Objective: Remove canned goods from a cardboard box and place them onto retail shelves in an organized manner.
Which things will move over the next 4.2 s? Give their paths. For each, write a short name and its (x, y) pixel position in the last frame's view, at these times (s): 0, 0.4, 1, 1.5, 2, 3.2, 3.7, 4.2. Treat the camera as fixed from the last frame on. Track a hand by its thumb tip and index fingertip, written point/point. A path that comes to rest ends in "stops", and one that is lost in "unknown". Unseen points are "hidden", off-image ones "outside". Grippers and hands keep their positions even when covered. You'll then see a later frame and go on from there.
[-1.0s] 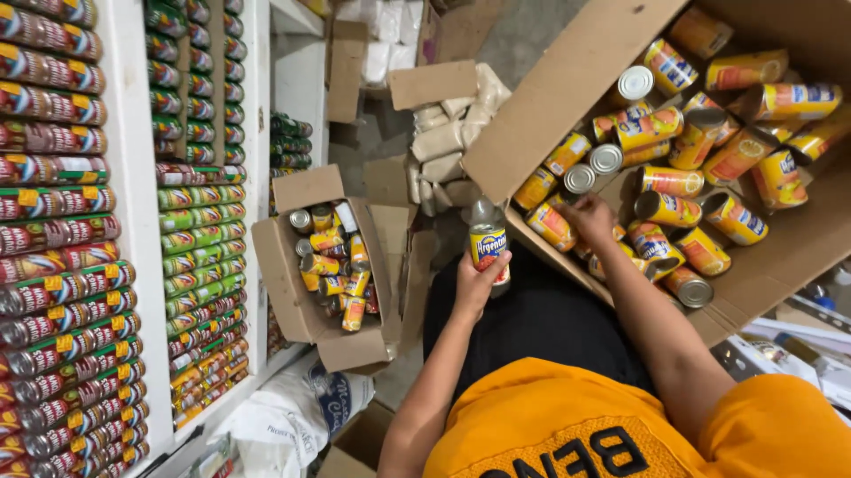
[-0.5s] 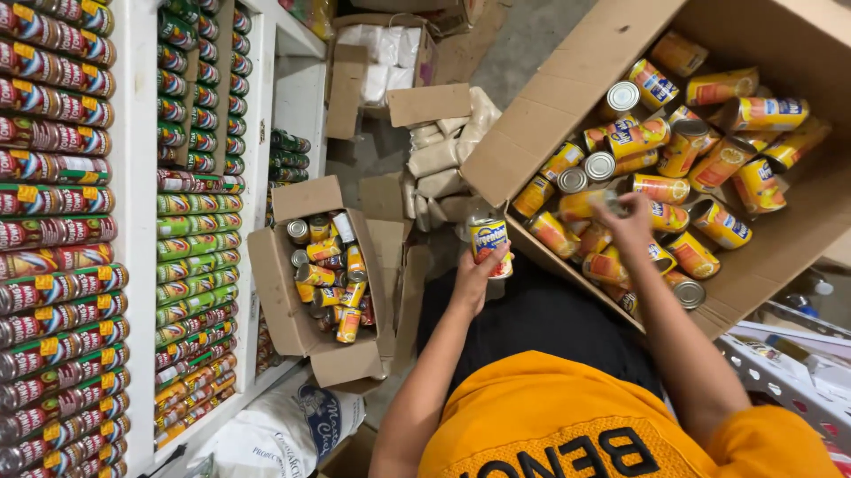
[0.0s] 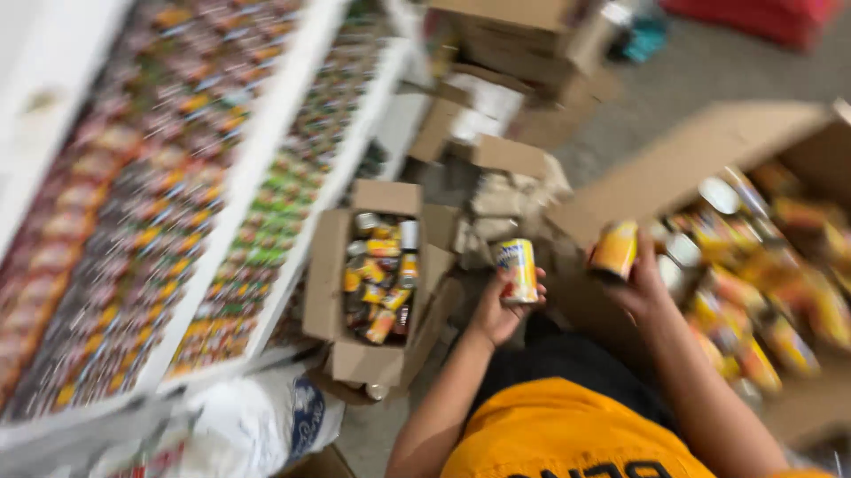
yellow Argentina can: (517, 271) (353, 299) outside outside outside hidden outside hidden
yellow Argentina can: (614, 251) (421, 240) outside outside outside hidden outside hidden
left hand: (508, 271)/(529, 267) (345, 304)/(352, 289) outside outside outside outside outside outside
right hand: (647, 231)/(605, 233) (426, 229)/(411, 235) outside outside outside unknown

